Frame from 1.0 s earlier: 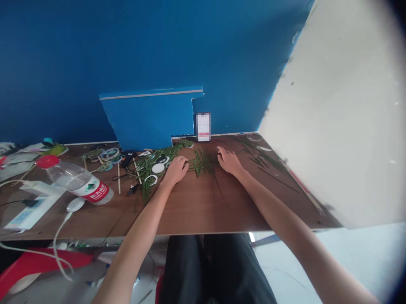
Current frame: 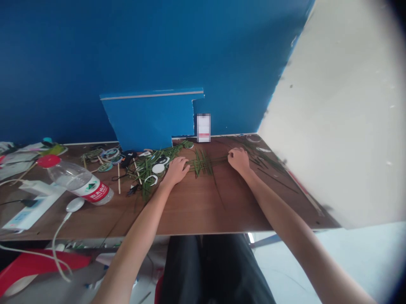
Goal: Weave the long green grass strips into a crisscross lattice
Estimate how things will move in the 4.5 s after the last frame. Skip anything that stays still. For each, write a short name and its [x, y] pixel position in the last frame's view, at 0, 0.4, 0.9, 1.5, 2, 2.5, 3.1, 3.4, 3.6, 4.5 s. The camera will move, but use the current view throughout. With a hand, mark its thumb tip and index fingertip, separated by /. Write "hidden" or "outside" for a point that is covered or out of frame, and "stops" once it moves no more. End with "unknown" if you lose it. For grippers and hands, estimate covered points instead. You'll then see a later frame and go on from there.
right hand: [231, 155]/[227, 155] [231, 155]/[230, 157] [235, 154]/[232, 155] [233, 154]/[231, 155] [247, 148]/[245, 148] [253, 145]/[253, 140] [240, 145]/[240, 140] [250, 144]/[247, 141] [254, 144]/[251, 141] [234, 144]/[233, 143]

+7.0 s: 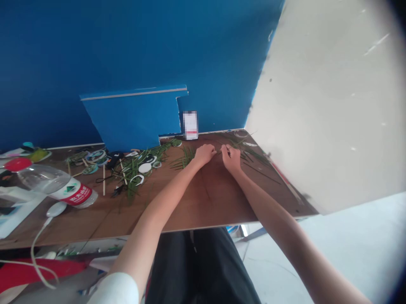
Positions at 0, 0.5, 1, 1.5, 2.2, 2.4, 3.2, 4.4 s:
long green grass strip: [227, 148] [230, 146] [233, 146] [218, 155] [217, 166] stops
left hand: [215, 153]/[213, 154] [215, 152]/[215, 154] [210, 148]/[210, 150] [207, 148]/[207, 149] [197, 156]/[199, 157] [198, 157]/[202, 158] stops
right hand: [224, 146]/[222, 153] [226, 144]/[221, 152] [226, 144]/[220, 150] [212, 158]/[209, 157] [213, 168]/[211, 169] stops

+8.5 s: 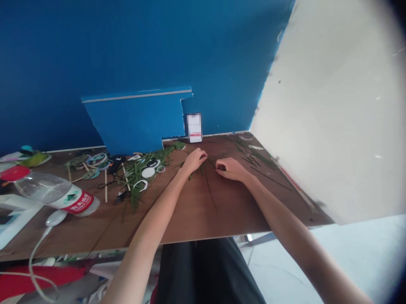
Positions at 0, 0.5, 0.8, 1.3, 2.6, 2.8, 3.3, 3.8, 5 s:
long green grass strip: [225, 170] [224, 171] [224, 171] [227, 174] [219, 175] stops
left hand: [205, 157]/[207, 158] [206, 159]/[207, 159] [206, 159]/[206, 160] [203, 158]/[205, 157] [201, 157]/[204, 156] [201, 157]/[205, 156] [195, 153]/[200, 152] [182, 163]/[184, 162] [188, 166]/[189, 161]
right hand: [218, 171]/[219, 171] [220, 171]/[217, 170] [219, 170]/[216, 169] [219, 170]/[217, 167] [221, 167]/[214, 170] [217, 169]/[213, 171] [219, 165]/[213, 164] [215, 158]/[209, 154] [211, 159]/[205, 156]

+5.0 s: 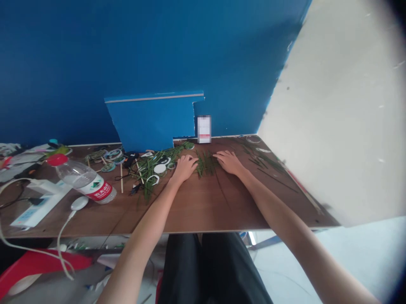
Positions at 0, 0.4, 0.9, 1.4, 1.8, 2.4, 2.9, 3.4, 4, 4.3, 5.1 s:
left hand: [197, 164]/[198, 160] [197, 164]/[198, 160] [197, 164]/[198, 161] [197, 164]/[198, 160] [192, 163]/[195, 160] [198, 164]/[199, 157] [217, 177]/[220, 167] [217, 178]/[220, 167] [217, 179]/[219, 168] [217, 179]/[219, 167] [220, 177]/[221, 163]

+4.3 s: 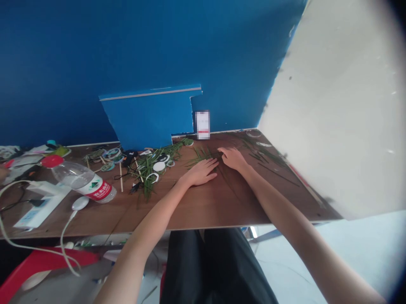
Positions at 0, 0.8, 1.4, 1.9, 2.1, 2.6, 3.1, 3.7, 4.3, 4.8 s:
left hand: [217, 175]/[219, 163] [220, 173]/[221, 159] [220, 173]/[220, 159] [193, 160]/[192, 155] [195, 164]/[191, 159] [197, 165]/[195, 157] [203, 164]/[201, 157] [203, 166]/[202, 157] [198, 163]/[195, 155] [198, 167]/[196, 157]
right hand: [225, 155]/[218, 150] [226, 156]/[216, 146] [226, 155]/[219, 146] [223, 160]/[214, 147] [221, 160]/[213, 147] [219, 160]/[210, 149] [210, 159]/[204, 154] [209, 159]/[204, 155] [217, 155]/[210, 146] [218, 159]/[211, 146]

